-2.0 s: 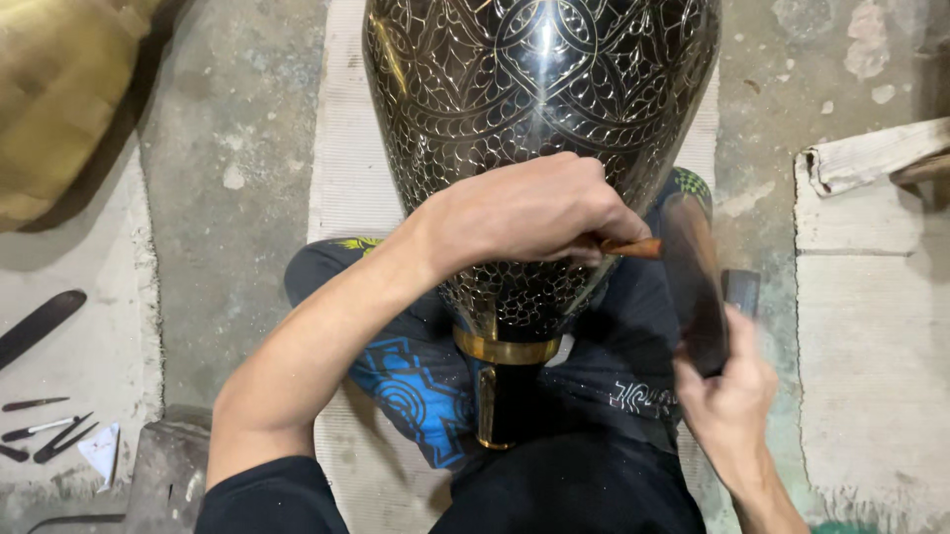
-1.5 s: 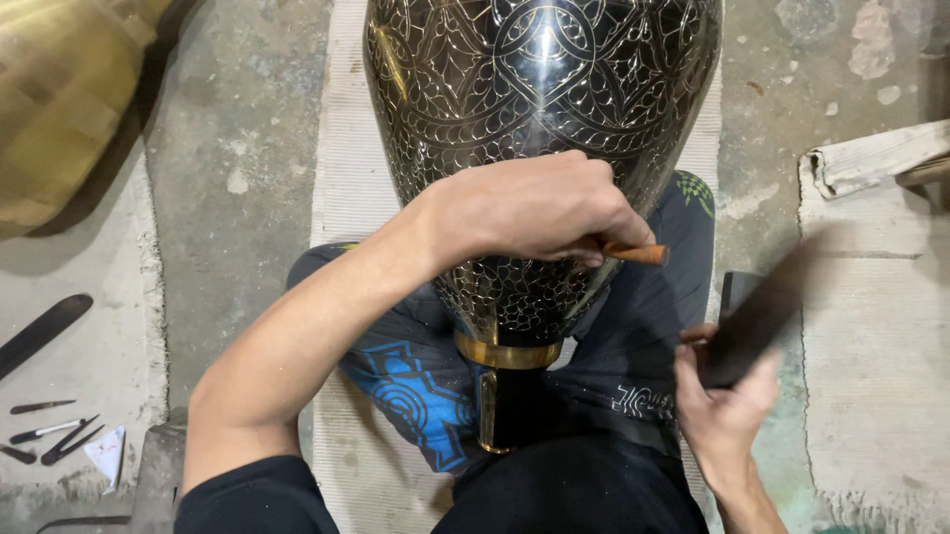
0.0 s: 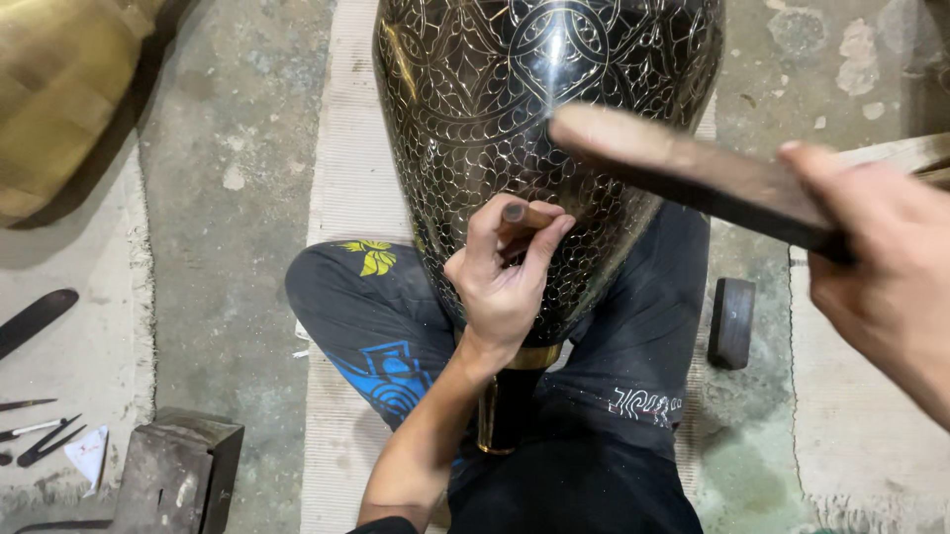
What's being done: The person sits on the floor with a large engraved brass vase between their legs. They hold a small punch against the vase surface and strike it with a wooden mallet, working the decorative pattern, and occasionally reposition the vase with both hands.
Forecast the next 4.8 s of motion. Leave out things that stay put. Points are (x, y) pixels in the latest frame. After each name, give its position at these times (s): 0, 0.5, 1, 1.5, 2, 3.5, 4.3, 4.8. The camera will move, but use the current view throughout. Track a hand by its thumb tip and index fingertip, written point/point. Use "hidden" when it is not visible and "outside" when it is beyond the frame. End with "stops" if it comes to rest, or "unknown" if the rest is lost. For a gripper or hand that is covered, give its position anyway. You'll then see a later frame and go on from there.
small orange-handled punch: (522, 217) (537, 222) (574, 212) (629, 218) (637, 231) (649, 260) (566, 183) (544, 195)
flat dark wooden mallet: (705, 178) (690, 196) (695, 201) (718, 227) (720, 274) (721, 312) (720, 224) (834, 132)
left hand: (561, 219)/(522, 194) (568, 218)/(557, 209) (586, 226)/(601, 187) (612, 244)/(638, 214) (622, 250)/(664, 221) (616, 260)/(653, 252) (578, 204)/(570, 149) (573, 200)/(548, 171)
right hand: (815, 232)/(788, 147) (855, 218)/(796, 149) (819, 244)/(793, 173) (770, 300)/(796, 244) (713, 324)/(762, 295) (683, 335)/(714, 323) (749, 310)/(772, 244) (814, 220)/(802, 141)

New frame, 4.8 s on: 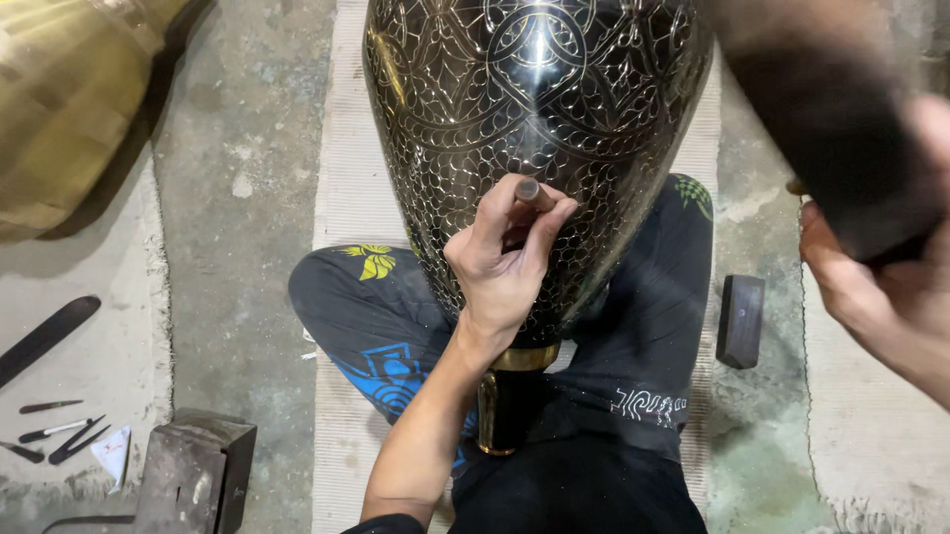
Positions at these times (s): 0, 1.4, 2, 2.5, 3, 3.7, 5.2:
small orange-handled punch: (531, 197) (620, 194) (645, 228) (648, 215) (647, 247) (629, 198) (554, 160)
flat dark wooden mallet: (824, 126) (731, 217) (760, 298) (737, 296) (700, 297) (741, 247) (726, 123)
left hand: (561, 202)/(534, 174) (611, 222)/(639, 170) (607, 247)/(662, 215) (615, 241)/(671, 205) (640, 255)/(649, 242) (611, 223)/(647, 185) (564, 184)/(561, 159)
right hand: (807, 217)/(791, 136) (796, 294)/(812, 235) (709, 343)/(746, 312) (690, 355)/(718, 331) (691, 332)/(726, 311) (769, 311)/(799, 263) (881, 152)/(830, 64)

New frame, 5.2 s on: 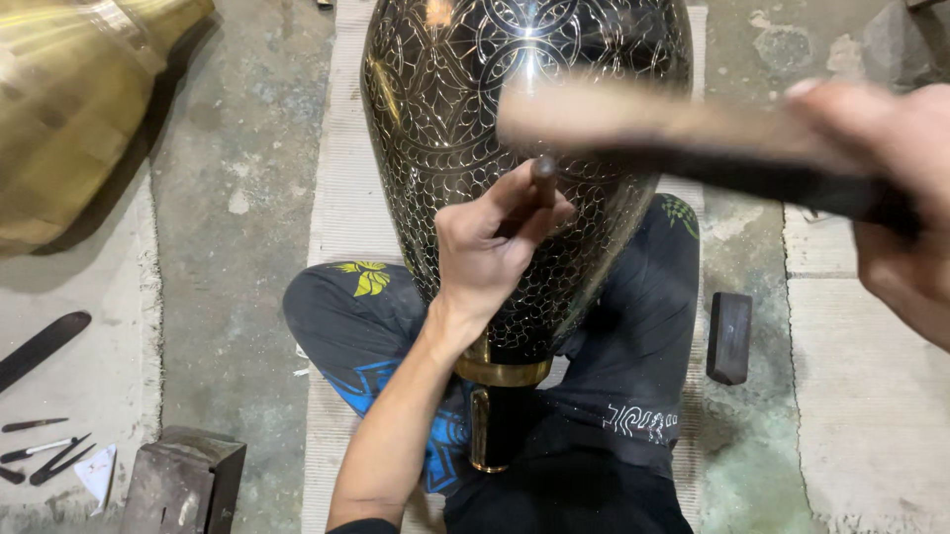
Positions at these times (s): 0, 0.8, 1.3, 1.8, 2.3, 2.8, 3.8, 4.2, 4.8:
small orange-handled punch: (545, 181) (606, 200) (620, 204) (623, 203) (633, 236) (633, 225) (559, 177) (504, 184) (531, 172)
flat dark wooden mallet: (705, 148) (876, 180) (799, 260) (739, 286) (733, 303) (762, 288) (719, 184) (690, 149) (678, 117)
left hand: (554, 204)/(551, 180) (593, 230)/(614, 192) (599, 233)/(635, 190) (603, 235)/(647, 194) (606, 249)/(648, 227) (602, 242)/(639, 217) (566, 203)/(563, 157) (537, 191)/(507, 168) (553, 187)/(529, 145)
right hand: (849, 176)/(797, 96) (783, 288)/(830, 244) (757, 303)/(802, 271) (720, 344)/(760, 293) (706, 328)/(745, 310) (719, 319)/(756, 279) (838, 241)/(800, 161) (826, 212)/(770, 122) (860, 140)/(763, 47)

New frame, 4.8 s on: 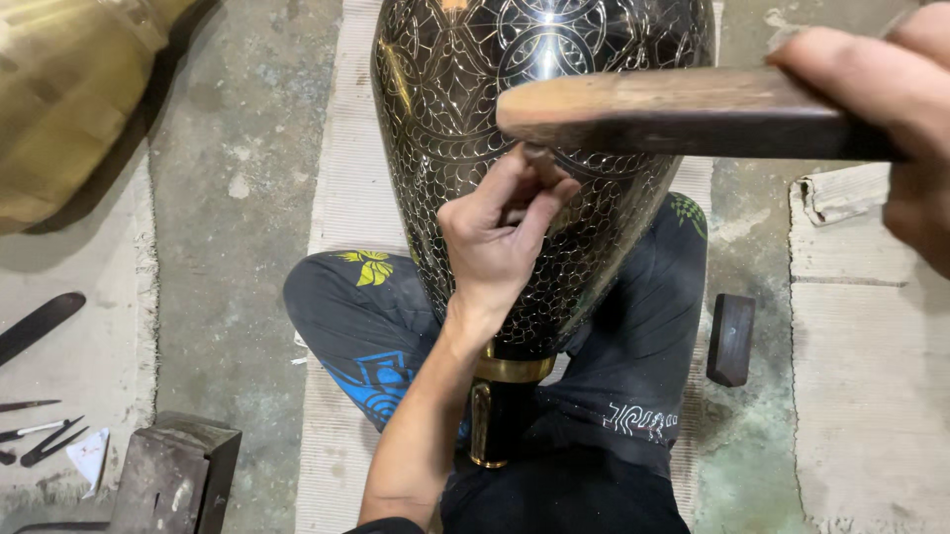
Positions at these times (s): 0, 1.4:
small orange-handled punch: (543, 165) (631, 177)
flat dark wooden mallet: (698, 113) (698, 254)
left hand: (565, 181)/(542, 136) (608, 211)/(649, 162)
right hand: (886, 143)/(791, 42) (729, 318)/(747, 259)

